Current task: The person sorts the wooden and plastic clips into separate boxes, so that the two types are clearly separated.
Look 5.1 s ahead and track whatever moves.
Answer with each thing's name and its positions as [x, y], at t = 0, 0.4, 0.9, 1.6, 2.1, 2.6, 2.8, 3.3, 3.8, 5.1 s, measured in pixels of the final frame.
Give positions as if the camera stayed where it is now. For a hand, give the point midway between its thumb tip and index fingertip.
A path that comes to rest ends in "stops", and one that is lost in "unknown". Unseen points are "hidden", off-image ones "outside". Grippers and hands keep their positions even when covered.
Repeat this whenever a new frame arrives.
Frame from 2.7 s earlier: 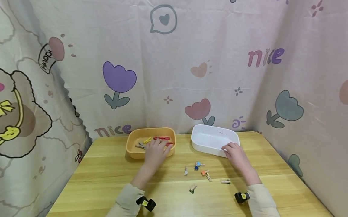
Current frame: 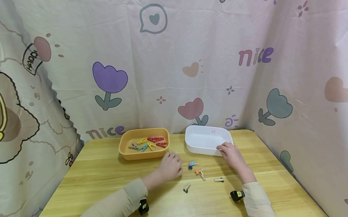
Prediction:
left hand: [177, 169] [174, 161] [176, 152] [185, 135] [188, 128] [190, 124] [191, 124] [190, 125] [192, 124] [184, 147]

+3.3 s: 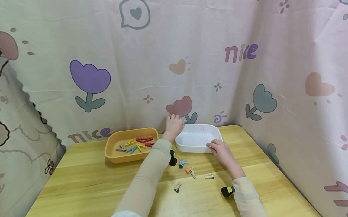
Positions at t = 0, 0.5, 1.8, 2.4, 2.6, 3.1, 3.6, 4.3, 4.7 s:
left hand: [179, 124] [181, 123] [174, 146] [175, 167] [176, 174] [175, 186] [174, 190] [176, 184] [180, 174]

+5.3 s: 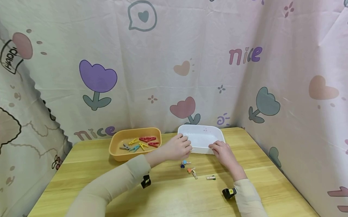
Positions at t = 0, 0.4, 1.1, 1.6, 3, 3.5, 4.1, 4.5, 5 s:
wooden clip with dark green ornament: hidden hidden [195, 131] [195, 127] [192, 140] stops
left hand: [187, 151] [188, 141] [190, 131] [191, 127] [190, 129] [186, 133] [181, 145] [180, 157] [181, 167]

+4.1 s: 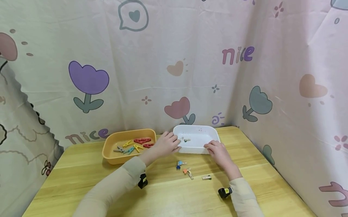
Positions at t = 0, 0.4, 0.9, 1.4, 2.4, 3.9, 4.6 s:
wooden clip with dark blue ornament: [178, 166] [178, 166] [178, 166] [178, 166] [176, 161] [186, 134] [186, 128]
left hand: [176, 146] [176, 158] [177, 168] [177, 169] [174, 162] [183, 135] [184, 129]

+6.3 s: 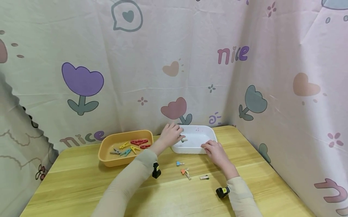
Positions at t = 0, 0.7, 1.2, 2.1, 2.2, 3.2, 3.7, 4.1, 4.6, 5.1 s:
left hand: [180, 135] [177, 153] [177, 165] [174, 165] [174, 165] [176, 146] [180, 136] [183, 134] [183, 133] [184, 131]

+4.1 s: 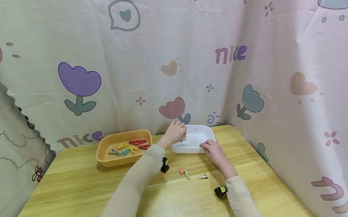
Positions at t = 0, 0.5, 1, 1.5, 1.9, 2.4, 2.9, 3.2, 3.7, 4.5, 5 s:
left hand: [181, 133] [182, 132] [182, 131] [182, 132] [182, 135] [181, 147] [179, 162] [179, 170] [179, 174] [179, 171] [178, 167]

